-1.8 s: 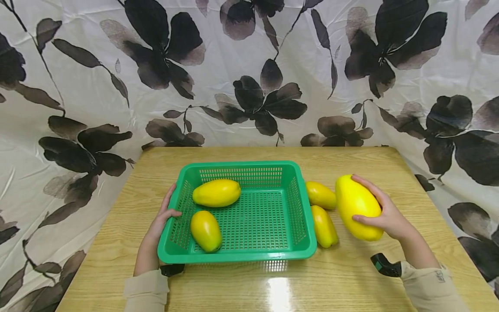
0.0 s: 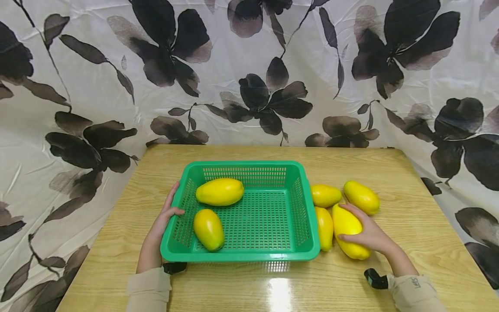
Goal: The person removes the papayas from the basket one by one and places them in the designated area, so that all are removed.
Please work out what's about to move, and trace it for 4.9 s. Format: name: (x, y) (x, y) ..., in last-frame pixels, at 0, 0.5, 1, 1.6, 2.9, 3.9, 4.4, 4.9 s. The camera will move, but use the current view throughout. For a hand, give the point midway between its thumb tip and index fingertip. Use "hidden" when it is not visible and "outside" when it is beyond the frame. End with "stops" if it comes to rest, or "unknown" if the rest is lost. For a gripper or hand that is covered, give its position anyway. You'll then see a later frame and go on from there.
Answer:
right hand: (331, 218) (336, 213) (339, 198) (322, 178) (241, 164) (202, 182) (200, 190) (203, 193)

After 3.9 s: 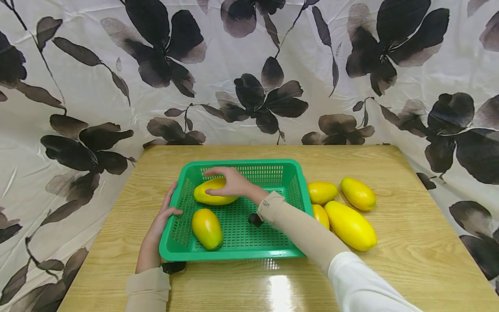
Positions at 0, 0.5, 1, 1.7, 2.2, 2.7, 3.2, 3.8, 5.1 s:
yellow papaya with green tip: (217, 192) (217, 192) (218, 195) (219, 194) (226, 181) (238, 170) (253, 169) (285, 169) (361, 189)
right hand: (199, 182) (198, 191) (201, 194) (203, 192) (210, 178) (222, 167) (238, 166) (269, 163) (344, 179)

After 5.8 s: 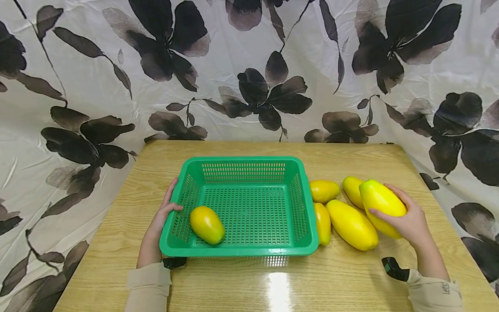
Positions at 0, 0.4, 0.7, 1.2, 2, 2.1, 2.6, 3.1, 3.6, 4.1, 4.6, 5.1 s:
yellow papaya with green tip: (384, 208) (381, 214) (374, 219) (370, 224) stops
right hand: (370, 194) (368, 201) (362, 205) (358, 210) (358, 209) (358, 207) (364, 196) (346, 183) (304, 169) (261, 166) (224, 177) (198, 200)

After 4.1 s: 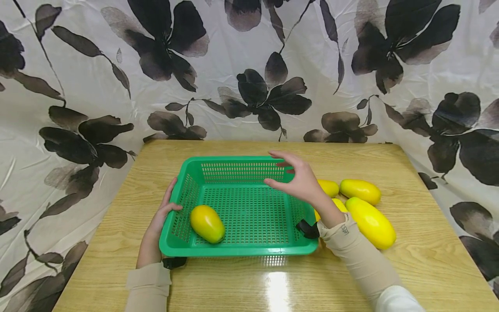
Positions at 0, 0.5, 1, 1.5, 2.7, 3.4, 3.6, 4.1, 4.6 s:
orange-green papaya: (207, 224) (207, 224) (207, 224) (207, 224) (207, 216) (231, 195) (243, 190) (272, 184) (306, 181)
right hand: (260, 166) (224, 177) (198, 200) (186, 216) (190, 217) (211, 194) (222, 188) (251, 179) (285, 176)

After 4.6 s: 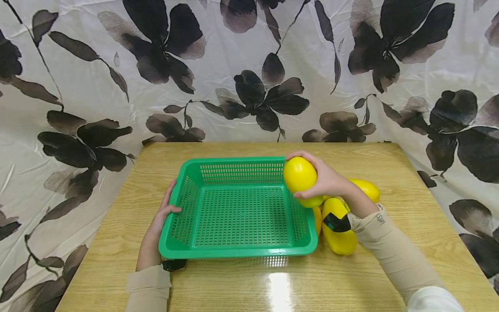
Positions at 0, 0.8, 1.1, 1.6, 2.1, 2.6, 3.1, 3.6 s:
orange-green papaya: (303, 181) (359, 186) (375, 195) (399, 209) (404, 218) (402, 223) (400, 227) hidden
right hand: (283, 176) (339, 178) (356, 184) (378, 196) (383, 204) (381, 209) (380, 213) unknown

